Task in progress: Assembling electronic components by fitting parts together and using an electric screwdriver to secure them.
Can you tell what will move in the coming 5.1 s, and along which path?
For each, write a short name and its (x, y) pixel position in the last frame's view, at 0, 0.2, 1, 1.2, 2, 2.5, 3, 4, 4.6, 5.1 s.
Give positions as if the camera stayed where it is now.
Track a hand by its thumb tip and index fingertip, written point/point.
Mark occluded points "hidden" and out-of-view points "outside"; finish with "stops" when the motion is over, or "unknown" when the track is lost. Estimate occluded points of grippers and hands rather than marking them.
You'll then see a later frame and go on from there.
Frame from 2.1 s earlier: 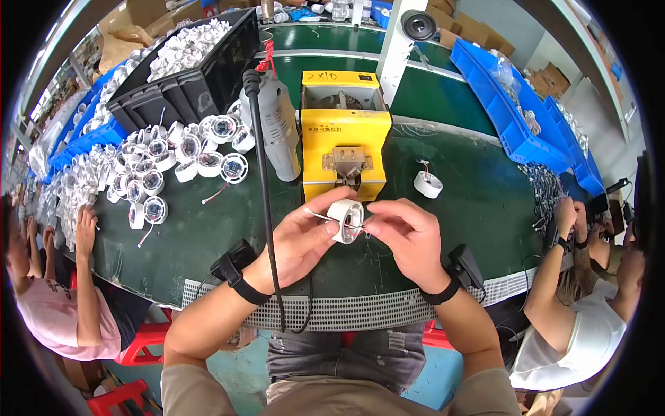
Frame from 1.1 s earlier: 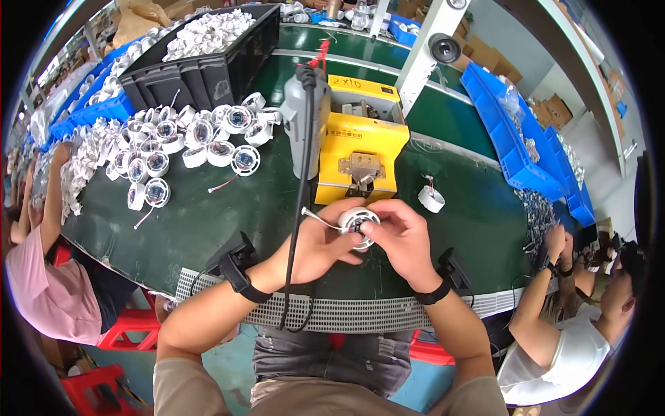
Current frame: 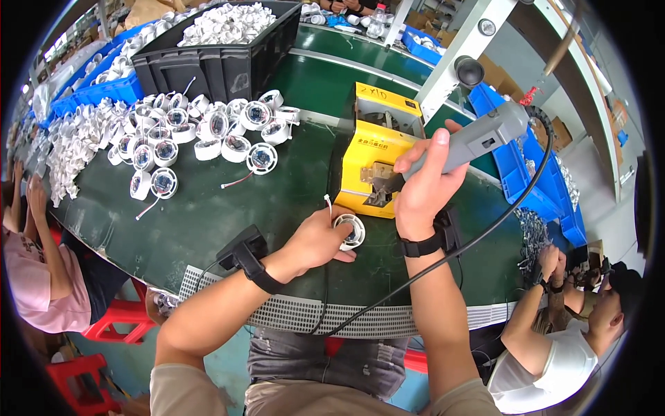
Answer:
grey electric screwdriver: (468, 144) (470, 144) (455, 181) (450, 179) (355, 132) stops
white round housing with wire: (348, 231) (348, 231) (345, 232) (346, 232) (242, 156) (183, 198) stops
white round housing with wire: (443, 213) (443, 213) (443, 213) (443, 213) (443, 213) (432, 224) (376, 256) (361, 240) (366, 231) (369, 237)
left hand: (352, 226)/(356, 222) (351, 227)/(355, 222) (349, 224)/(352, 224) (350, 223)/(354, 220) (258, 164)/(241, 132) (338, 247)/(356, 227) (364, 253)/(383, 236) (348, 217)/(362, 217) (348, 226)/(361, 216) (359, 239)/(376, 215)
right hand: (443, 130)/(444, 120) (441, 132)/(441, 123) (419, 183)/(414, 162) (411, 183)/(409, 162) (424, 208)/(426, 183) (422, 223)/(437, 222) (395, 245)/(395, 220) (375, 250)/(378, 247) (377, 259)/(383, 243) (373, 243)/(375, 232)

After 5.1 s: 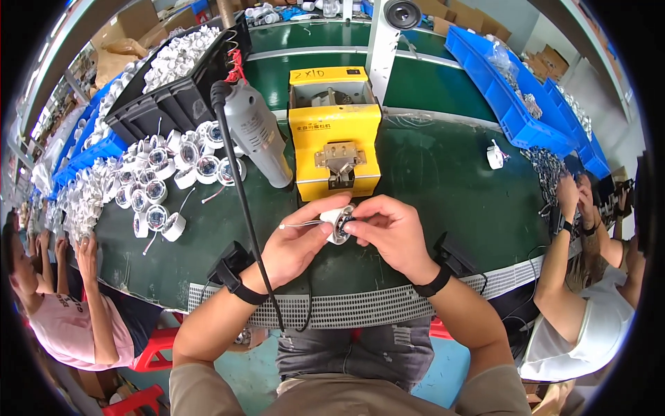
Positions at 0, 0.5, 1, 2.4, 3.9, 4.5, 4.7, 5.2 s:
grey electric screwdriver: (256, 131) (256, 131) (256, 131) (399, 87) (321, 146) (270, 147) stops
white round housing with wire: (338, 224) (342, 231) (337, 239) (326, 221) (283, 212) (206, 206) stops
white round housing with wire: (496, 157) (496, 157) (496, 157) (496, 157) (496, 157) (417, 184) (342, 252) (332, 230)
left hand: (330, 228)/(344, 198) (334, 229)/(350, 199) (344, 240)/(349, 207) (327, 215)/(333, 204) (276, 207)/(271, 186) (348, 248)/(358, 229) (336, 230)/(359, 216) (347, 249)/(345, 212)
right hand: (351, 228)/(351, 215) (350, 235)/(354, 210) (353, 241)/(346, 216) (363, 100)/(375, 83) (357, 193)/(351, 136) (403, 198)/(409, 170) (334, 259)/(333, 212) (356, 227)/(350, 218)

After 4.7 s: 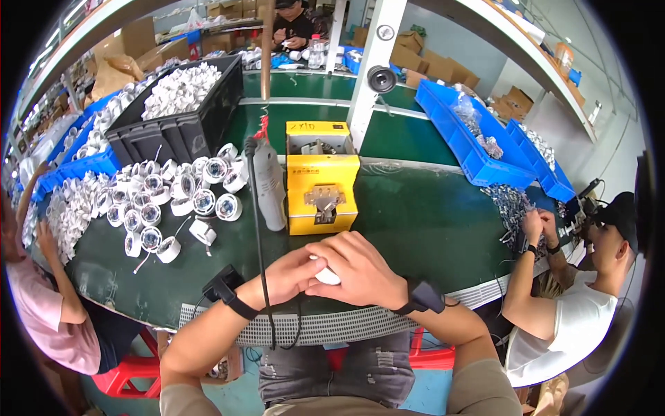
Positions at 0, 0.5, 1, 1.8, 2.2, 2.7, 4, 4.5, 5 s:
white round housing with wire: (327, 272) (318, 258) (323, 252) (326, 254) (318, 273) (319, 259) (318, 250) (320, 263) (323, 262)
left hand: (319, 257)/(336, 249) (328, 274)/(325, 244) (331, 274)/(331, 238) (309, 223)/(332, 236) (308, 243)/(331, 258) (313, 257)/(322, 235) (309, 249)/(307, 215) (313, 252)/(326, 233) (320, 257)/(322, 227)
right hand: (317, 284)/(317, 243) (335, 258)/(329, 250) (341, 249)/(337, 258) (342, 269)/(351, 268) (332, 283)/(341, 283) (331, 264)/(336, 257) (339, 258)/(336, 249) (332, 266)/(329, 257) (329, 266)/(331, 239)

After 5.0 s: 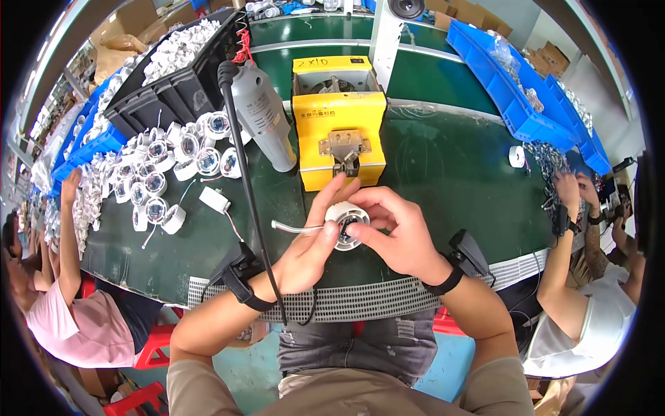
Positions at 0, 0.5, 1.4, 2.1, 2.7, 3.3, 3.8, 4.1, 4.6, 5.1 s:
grey electric screwdriver: (263, 114) (263, 114) (404, 66) (387, 125) (388, 130) (376, 134) (269, 120) stops
white round housing with wire: (346, 226) (341, 219) (341, 213) (339, 210) (339, 209) (306, 212) (237, 162) stops
white round housing with wire: (516, 156) (516, 156) (516, 156) (516, 156) (516, 156) (516, 156) (520, 153) (436, 175) (334, 215) (328, 218)
left hand: (341, 220)/(346, 180) (340, 217)/(351, 196) (340, 209)/(348, 193) (336, 203)/(346, 192) (337, 203)/(347, 193) (299, 203)/(307, 194) (259, 181)/(259, 183) (335, 245)/(341, 229) (348, 240)/(340, 190) (337, 222)/(337, 194)
right hand: (354, 229)/(357, 196) (323, 169)/(333, 134) (381, 80)/(385, 63) (363, 146)/(365, 116) (361, 150)/(363, 119) (363, 172)/(353, 133) (506, 144)/(524, 153) (427, 191)/(441, 160) (357, 218)/(357, 174) (363, 213)/(360, 197)

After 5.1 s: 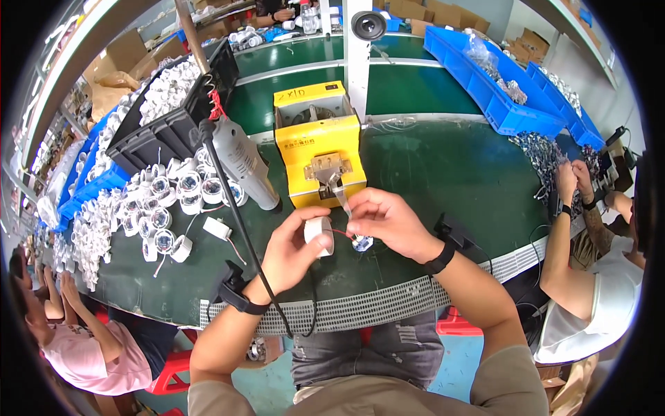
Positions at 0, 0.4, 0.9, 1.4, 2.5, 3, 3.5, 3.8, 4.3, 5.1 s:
grey electric screwdriver: (241, 162) (241, 162) (241, 162) (241, 162) (241, 162) (241, 162) (241, 162) (228, 147) (341, 89) (319, 151)
white round housing with wire: (319, 236) (319, 243) (323, 240) (321, 230) (326, 239) (337, 236) (331, 245) (328, 239) (325, 230) (324, 229)
left hand: (328, 239)/(327, 213) (302, 208)/(333, 226) (309, 211)/(335, 220) (312, 220)/(328, 204) (321, 232)/(334, 199) (336, 234)/(339, 204) (332, 234)/(343, 216) (331, 231)/(338, 208) (327, 225)/(338, 213) (326, 222)/(338, 211)
right hand: (352, 228)/(348, 214) (344, 237)/(349, 244) (336, 241)/(341, 242) (342, 237)/(345, 219) (343, 240)/(340, 226) (345, 232)/(345, 215) (286, 200)/(297, 142) (252, 183)/(267, 130) (335, 93)/(346, 83) (331, 153)/(337, 135)

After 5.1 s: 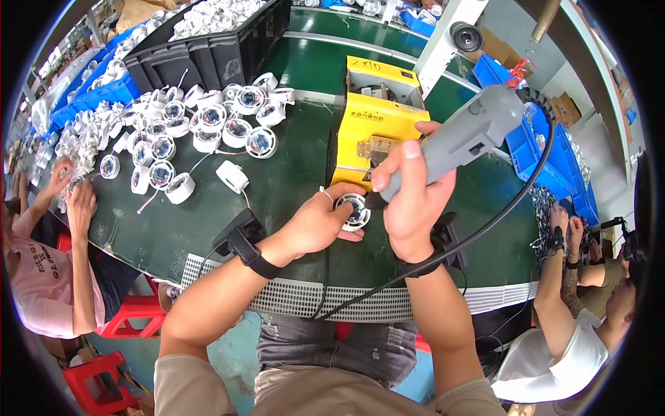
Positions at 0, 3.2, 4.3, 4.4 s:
grey electric screwdriver: (459, 140) (396, 127) (323, 114) (323, 114)
left hand: (352, 204)/(364, 196) (239, 173)/(272, 162) (364, 198)/(366, 199) (358, 208)/(361, 208)
right hand: (411, 140)/(415, 125) (350, 153)/(375, 133) (361, 227)/(368, 220) (360, 228)/(365, 221)

